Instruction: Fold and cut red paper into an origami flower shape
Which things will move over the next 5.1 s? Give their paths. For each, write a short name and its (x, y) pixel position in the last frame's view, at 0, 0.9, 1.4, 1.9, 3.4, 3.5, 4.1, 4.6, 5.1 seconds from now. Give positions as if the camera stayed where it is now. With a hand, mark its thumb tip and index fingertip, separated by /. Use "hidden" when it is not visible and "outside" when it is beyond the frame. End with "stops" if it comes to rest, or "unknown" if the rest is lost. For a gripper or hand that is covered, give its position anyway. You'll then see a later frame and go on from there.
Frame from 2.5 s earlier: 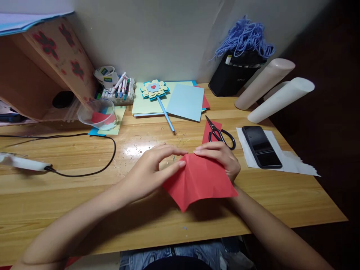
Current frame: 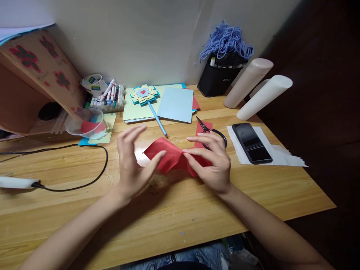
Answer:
creased red origami paper: (174, 156) (177, 170) (177, 171) (176, 159) (164, 165) (162, 164) (159, 169) (163, 165) (166, 163)
left hand: (165, 153)/(158, 135) (175, 168)/(175, 170) (173, 166)/(174, 167) (163, 158)/(171, 154) (161, 157)/(164, 164) (159, 155)/(163, 157) (158, 161)/(164, 165) (158, 157)/(162, 158) (158, 152)/(161, 154)
right hand: (188, 154)/(185, 153) (181, 169)/(181, 171) (182, 167)/(180, 167) (183, 153)/(180, 143) (184, 164)/(182, 163) (183, 165)/(180, 164) (180, 166)/(180, 165) (181, 156)/(181, 145) (179, 161)/(181, 146)

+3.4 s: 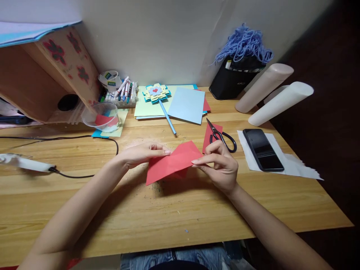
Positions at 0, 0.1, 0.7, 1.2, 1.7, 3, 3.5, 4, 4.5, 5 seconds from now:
creased red origami paper: (174, 162) (172, 160) (169, 165) (173, 162) (176, 160) (181, 168) (183, 169) (190, 176) (192, 186) (181, 177)
left hand: (172, 154)/(173, 161) (170, 152)/(173, 154) (170, 157)/(174, 161) (169, 153)/(173, 155) (169, 148)/(171, 151) (176, 167)/(183, 152) (182, 168)/(184, 146) (187, 169)/(189, 136) (184, 169)/(187, 169) (179, 164)/(182, 164)
right hand: (194, 163)/(194, 161) (193, 163)/(192, 162) (190, 164)/(190, 163) (192, 154)/(192, 144) (189, 159)/(193, 145) (191, 163)/(193, 157) (191, 165)/(194, 158) (190, 164)/(194, 159) (188, 164)/(188, 163) (192, 186)/(190, 171)

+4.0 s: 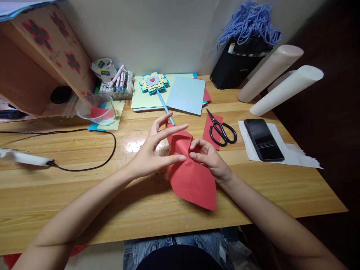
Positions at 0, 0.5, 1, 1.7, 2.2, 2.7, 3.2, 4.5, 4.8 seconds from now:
creased red origami paper: (188, 167) (190, 176) (179, 168) (186, 161) (187, 164) (180, 146) (171, 138) (172, 155) (174, 154)
left hand: (185, 160)/(187, 126) (182, 160)/(185, 160) (177, 155)/(180, 156) (176, 159)/(177, 160) (178, 160)/(177, 160) (165, 128)/(176, 135) (169, 135)/(165, 123) (170, 146)/(170, 140) (173, 162)/(180, 151)
right hand: (188, 155)/(193, 150) (187, 155)/(187, 154) (191, 177)/(189, 162) (192, 155)/(193, 153) (190, 153)/(194, 149) (203, 136)/(206, 136) (195, 141)/(196, 141) (186, 155)/(188, 152) (188, 152)/(190, 150)

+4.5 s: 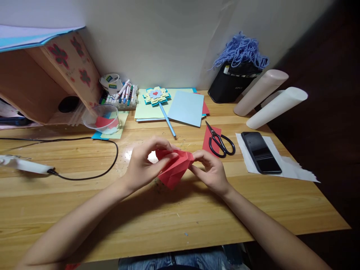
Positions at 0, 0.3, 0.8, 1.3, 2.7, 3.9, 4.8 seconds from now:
creased red origami paper: (174, 166) (177, 165) (183, 157) (188, 162) (188, 170) (183, 173) (183, 175)
left hand: (173, 157)/(173, 152) (176, 173)/(182, 162) (177, 162)/(182, 160) (182, 167)/(187, 164) (184, 171)/(189, 168) (184, 166)/(187, 166) (187, 169)/(186, 171)
right hand: (188, 166)/(190, 164) (190, 164)/(191, 162) (193, 164)/(199, 155) (194, 166)/(193, 161) (194, 173)/(193, 170) (194, 171)/(194, 169) (192, 174)/(192, 172)

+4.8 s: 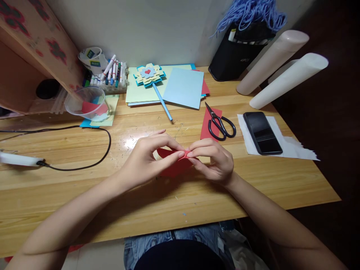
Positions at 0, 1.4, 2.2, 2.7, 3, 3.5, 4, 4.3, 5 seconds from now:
creased red origami paper: (178, 160) (183, 155) (181, 154) (179, 154) (175, 150) (150, 146) (150, 144) (154, 146) (154, 152)
left hand: (182, 155)/(182, 157) (181, 154)/(184, 155) (183, 156)/(183, 153) (182, 156)/(182, 154) (177, 149)/(176, 149) (151, 145)/(154, 145) (152, 150)/(154, 147) (152, 148)/(156, 146) (154, 154)/(155, 152)
right hand: (189, 159)/(189, 158) (189, 159)/(191, 157) (189, 155)/(188, 154) (190, 155)/(186, 155) (186, 150)/(182, 148) (164, 144)/(152, 145) (158, 151)/(155, 151) (162, 151)/(159, 148) (161, 155)/(158, 155)

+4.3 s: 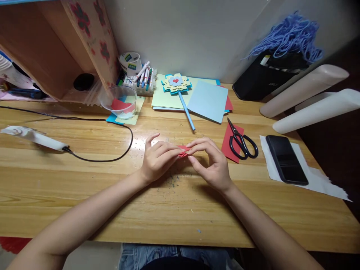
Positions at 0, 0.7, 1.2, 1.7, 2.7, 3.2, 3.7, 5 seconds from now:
creased red origami paper: (182, 151) (182, 158) (182, 158) (184, 160) (187, 164) (184, 158) (181, 158) (183, 151)
left hand: (178, 153)/(183, 152) (181, 159)/(184, 158) (184, 159)/(184, 157) (187, 160)/(185, 160) (187, 160)/(186, 162) (187, 153)/(184, 152) (186, 154)/(181, 154) (186, 157)/(183, 147)
right hand: (189, 158)/(189, 155) (188, 162)/(188, 161) (192, 161)/(193, 158) (192, 163)/(192, 161) (195, 158)/(197, 152) (194, 148)/(192, 157) (191, 148)/(194, 151) (200, 157)/(204, 157)

